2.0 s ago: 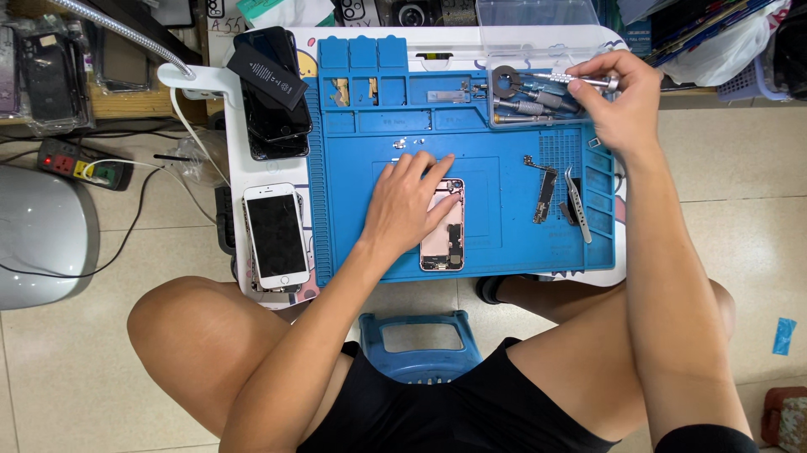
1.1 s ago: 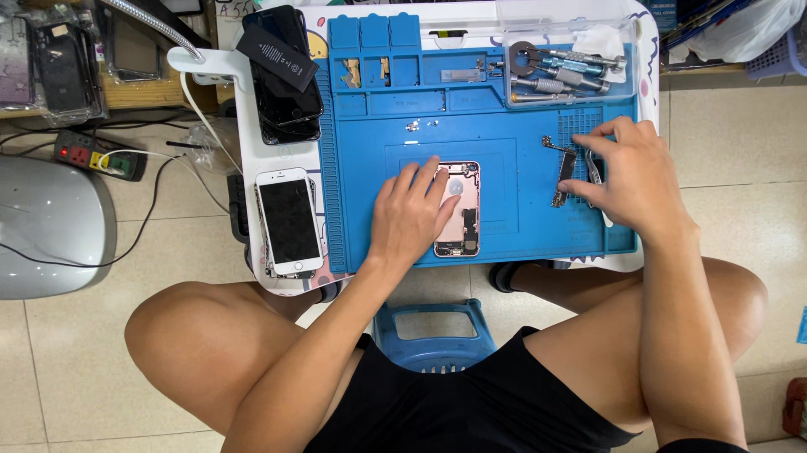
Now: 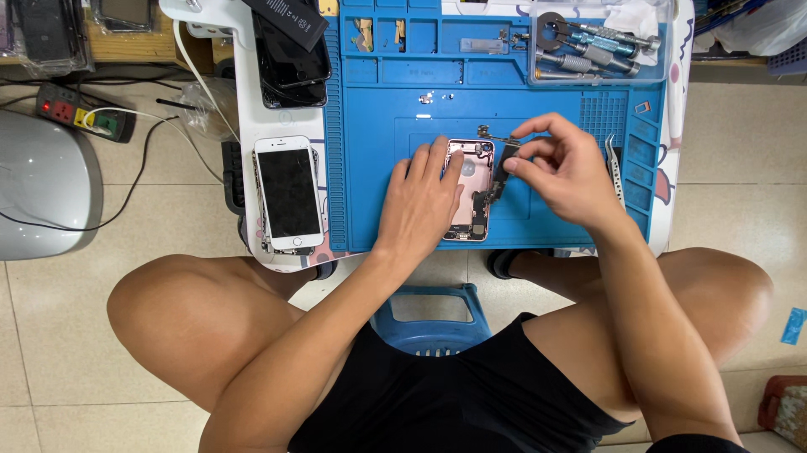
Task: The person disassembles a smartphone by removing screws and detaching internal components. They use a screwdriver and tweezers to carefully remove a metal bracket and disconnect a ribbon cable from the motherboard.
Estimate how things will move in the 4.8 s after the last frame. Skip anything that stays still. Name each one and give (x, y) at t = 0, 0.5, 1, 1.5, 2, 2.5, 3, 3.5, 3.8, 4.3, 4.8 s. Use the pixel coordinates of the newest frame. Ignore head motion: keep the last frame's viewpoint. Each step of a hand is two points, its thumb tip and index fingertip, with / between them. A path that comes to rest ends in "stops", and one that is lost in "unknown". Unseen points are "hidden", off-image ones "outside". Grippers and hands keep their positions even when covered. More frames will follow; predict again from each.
black phone motherboard: (503, 170) (482, 183) stops
curved metal tweezers: (615, 175) (615, 175) (615, 175) (615, 175) (615, 175) (615, 175) (615, 175) (615, 175) (614, 176) (611, 177) (560, 152)
left hand: (461, 185)/(457, 157) (466, 197)/(456, 161) (472, 203)/(458, 163) (477, 205)/(457, 160) (481, 203)/(459, 158) (481, 203)/(459, 158) (479, 204)/(460, 154) (481, 200)/(467, 153) (486, 188)/(466, 154) stops
right hand: (512, 166)/(513, 135) (493, 178)/(487, 151) (490, 175)/(487, 151) (486, 174)/(487, 149) (485, 171)/(487, 148) (483, 171)/(488, 151) (484, 173)/(488, 153) (491, 174)/(497, 147) (538, 148)/(535, 137) (603, 172)/(616, 171) (558, 159)/(545, 148)

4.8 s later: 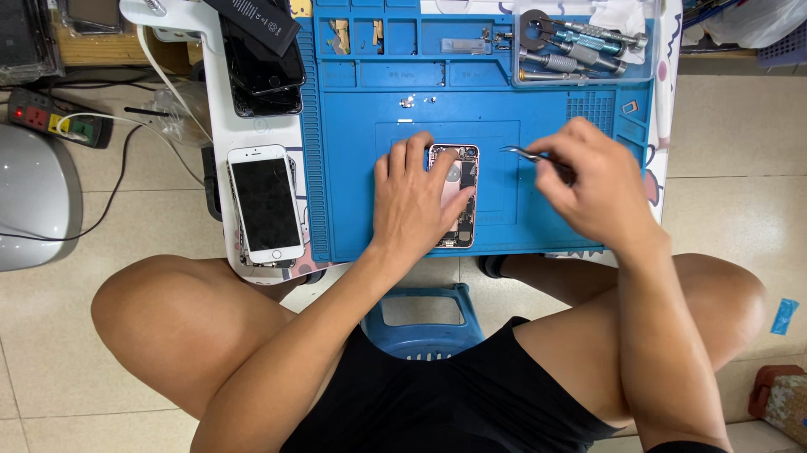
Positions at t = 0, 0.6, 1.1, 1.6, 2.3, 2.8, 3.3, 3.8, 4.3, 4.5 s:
curved metal tweezers: (545, 157) (503, 164) (503, 164) (501, 166) stops
left hand: (472, 189)/(451, 155) (471, 192)/(451, 159) (474, 195)/(451, 161) (478, 205)/(449, 162) (481, 211)/(451, 163) (482, 209)/(453, 164) (476, 207)/(453, 164) (478, 210)/(456, 161) (470, 214)/(454, 165) (471, 212)/(454, 164)
right hand: (544, 164)/(530, 153) (501, 164)/(503, 159) (508, 163)/(500, 158) (506, 160)/(497, 160) (501, 170)/(494, 166) stops

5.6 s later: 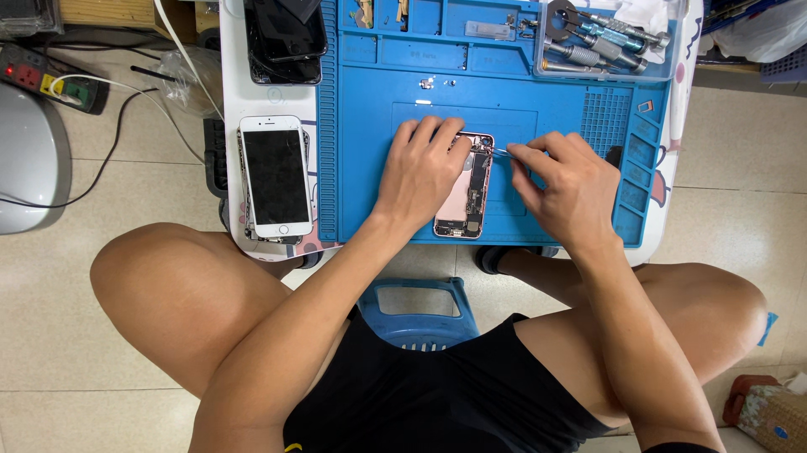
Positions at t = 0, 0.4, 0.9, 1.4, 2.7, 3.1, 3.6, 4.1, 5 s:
left hand: (465, 143)/(461, 148) (461, 143)/(464, 146) (458, 146)/(464, 145) (461, 148)/(463, 147) (464, 148)/(462, 148) (468, 143)/(464, 148) (475, 158)/(475, 143) (488, 198)/(486, 155) (483, 194)/(484, 157)

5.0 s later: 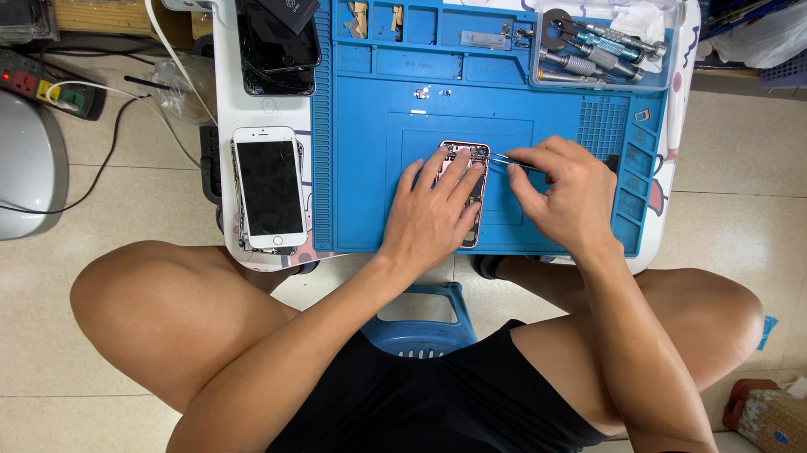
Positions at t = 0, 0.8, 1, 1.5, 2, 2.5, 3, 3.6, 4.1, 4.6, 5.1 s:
curved metal tweezers: (521, 165) (535, 170) (507, 198) (498, 188) (494, 191) (494, 190) (498, 186) (498, 177) (499, 177) (500, 175) (502, 171)
left hand: (480, 204)/(480, 168) (457, 192)/(479, 166) (453, 191)/(476, 166) (454, 188)/(465, 158) (450, 193)/(457, 152) (451, 191)/(450, 149) (452, 152)/(448, 155) (450, 153)/(455, 143) stops
right hand: (512, 159)/(509, 155) (521, 179)/(519, 163) (493, 191)/(486, 169) (480, 184)/(480, 161) (469, 193)/(475, 160) (471, 196)/(476, 160) (473, 196)/(479, 162) (484, 187)/(483, 160) stops

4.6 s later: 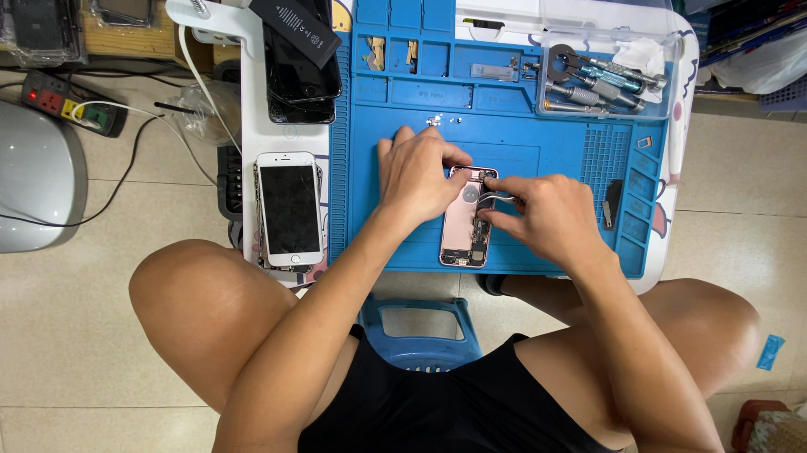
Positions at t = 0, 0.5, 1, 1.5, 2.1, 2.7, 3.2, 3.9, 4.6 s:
left hand: (464, 174)/(469, 167) (463, 176)/(468, 166) (466, 177)/(469, 168) (463, 211)/(461, 208) (454, 240)/(471, 229) (463, 243)/(474, 224) (464, 242)/(475, 226) (456, 241)/(476, 226) (457, 241)/(477, 226)

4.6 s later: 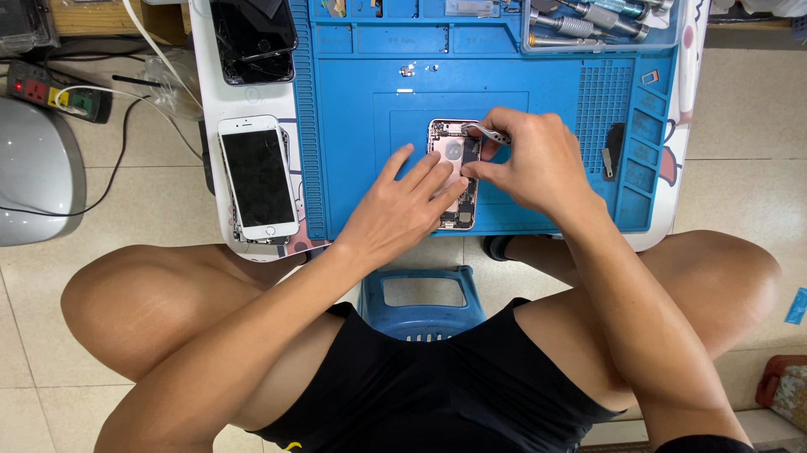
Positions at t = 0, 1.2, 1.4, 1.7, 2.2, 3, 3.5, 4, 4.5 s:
curved metal tweezers: (492, 133) (487, 137) (486, 134) (471, 133) (474, 133) (468, 138) (476, 142) (496, 130) (495, 127)
right hand: (471, 165)/(479, 141) (470, 177)/(479, 145) (470, 178)/(481, 142) (477, 178)/(485, 136) (474, 180)/(484, 141) (469, 177)/(479, 139) (475, 174)/(482, 135) (484, 147)/(482, 134) (481, 146)/(483, 131)

